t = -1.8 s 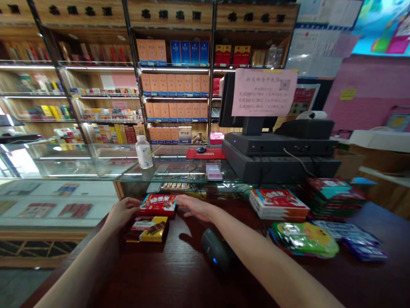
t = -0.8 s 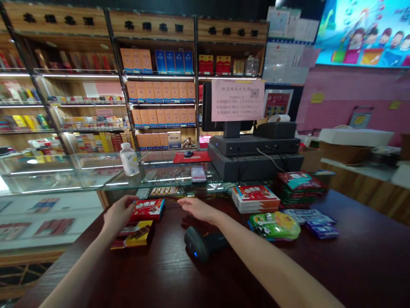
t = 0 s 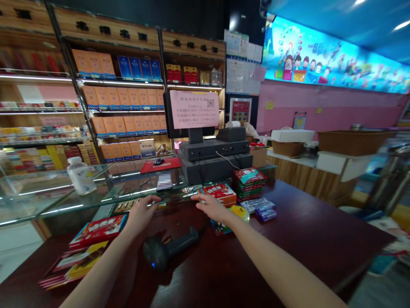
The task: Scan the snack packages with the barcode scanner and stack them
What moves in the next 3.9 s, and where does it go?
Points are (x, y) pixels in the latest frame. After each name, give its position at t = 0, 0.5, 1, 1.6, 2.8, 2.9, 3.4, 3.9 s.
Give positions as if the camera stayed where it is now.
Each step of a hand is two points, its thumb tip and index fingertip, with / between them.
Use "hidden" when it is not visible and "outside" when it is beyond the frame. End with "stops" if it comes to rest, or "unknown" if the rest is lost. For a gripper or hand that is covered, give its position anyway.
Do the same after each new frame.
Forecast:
red snack box: (218, 191) (218, 191) (217, 192) (216, 193) (171, 204) (169, 205) (165, 208) (167, 209)
left hand: (156, 203)/(159, 201) (190, 203)/(191, 196) (204, 205)/(202, 191) (207, 206)/(205, 191) (155, 216)/(153, 204) (152, 217)/(150, 206) (147, 222)/(145, 213) (148, 224)/(148, 214)
right hand: (197, 206)/(189, 198) (225, 196)/(218, 189) (233, 198)/(227, 185) (229, 198)/(225, 186) (187, 213)/(183, 200) (185, 214)/(182, 200) (185, 216)/(181, 204) (188, 216)/(184, 205)

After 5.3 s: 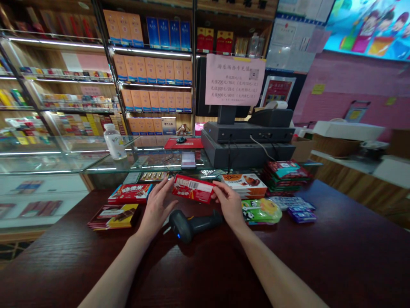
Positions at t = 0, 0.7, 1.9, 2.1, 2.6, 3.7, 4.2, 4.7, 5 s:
red snack box: (194, 189) (190, 193) (187, 193) (185, 192) (178, 189) (173, 188) (174, 188) (174, 188) (179, 189)
black barcode scanner: (190, 225) (190, 225) (190, 225) (190, 225) (188, 227) (198, 204) (197, 208) (191, 226) (191, 225)
left hand: (175, 200)/(172, 180) (172, 199)/(176, 180) (174, 204)/(175, 182) (173, 203)/(173, 183) (166, 200)/(166, 188) (160, 199)/(163, 188) (160, 199)/(162, 188) (161, 199)/(162, 188) (165, 200)/(166, 189)
right hand: (215, 188)/(212, 184) (211, 188)/(208, 184) (206, 202)/(205, 181) (209, 200)/(209, 180) (201, 244)/(191, 208) (206, 217)/(202, 189) (205, 221)/(201, 190) (201, 236)/(189, 208) (204, 209)/(199, 195)

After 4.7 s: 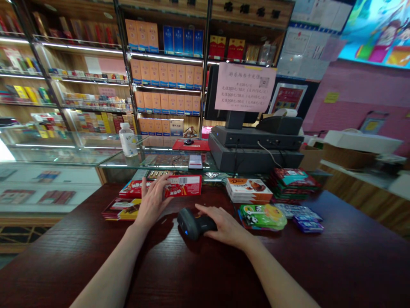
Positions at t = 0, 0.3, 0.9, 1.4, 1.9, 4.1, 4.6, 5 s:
red snack box: (182, 186) (186, 188) (193, 191) (194, 188) (187, 186) (136, 186) (137, 186) (141, 186)
left hand: (169, 196)/(171, 185) (173, 197)/(174, 186) (179, 200)/(183, 185) (179, 194)/(174, 176) (171, 185)/(170, 182) (116, 194)/(117, 193) (116, 194)/(118, 193) unknown
right hand: (205, 234)/(195, 206) (210, 208)/(206, 195) (212, 200)/(210, 187) (210, 200)/(211, 185) (205, 197)/(205, 188) (154, 196)/(150, 192) (155, 197)/(150, 192) (159, 197)/(153, 190)

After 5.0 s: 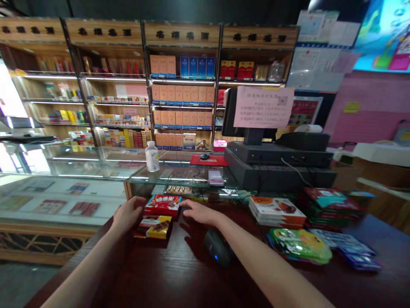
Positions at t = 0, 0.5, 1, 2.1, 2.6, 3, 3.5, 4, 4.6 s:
white and orange Dove box: (277, 207) (277, 207) (277, 207) (276, 205) (275, 205) (272, 207) (256, 204) (227, 202) (219, 203)
right hand: (185, 215)/(178, 207) (209, 214)/(199, 206) (245, 216)/(234, 207) (299, 217)/(288, 205) (300, 218)/(294, 205) (298, 219)/(291, 205) (279, 219)/(273, 204) (251, 219)/(247, 205) (245, 221)/(241, 206)

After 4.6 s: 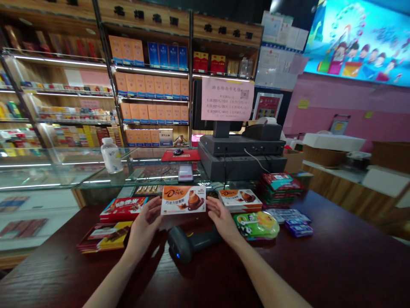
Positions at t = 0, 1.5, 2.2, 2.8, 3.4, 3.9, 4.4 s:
black barcode scanner: (189, 243) (189, 243) (189, 243) (187, 244) (184, 241) (185, 232) (185, 233)
white and orange Dove box: (184, 199) (177, 198) (161, 206) stops
left hand: (164, 214)/(159, 199) (161, 208)/(157, 199) (152, 212)/(155, 200) (152, 213)/(156, 204) (153, 213)/(156, 204) (153, 214)/(157, 204) (152, 213)/(154, 206)
right hand: (209, 213)/(206, 199) (204, 219)/(204, 198) (204, 231)/(194, 213) (204, 254)/(191, 231) (198, 250)/(189, 229) (196, 247)/(189, 225) (195, 248)/(189, 226)

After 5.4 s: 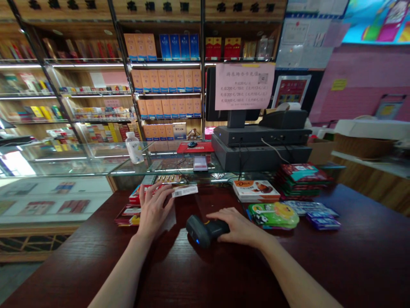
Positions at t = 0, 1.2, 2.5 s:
white and orange Dove box: (181, 192) (193, 186) (203, 182)
left hand: (172, 198)/(174, 191) (174, 193)/(173, 187) (183, 195)/(179, 184)
right hand: (218, 241)/(206, 219) (221, 207)/(217, 192) (227, 196)/(226, 184)

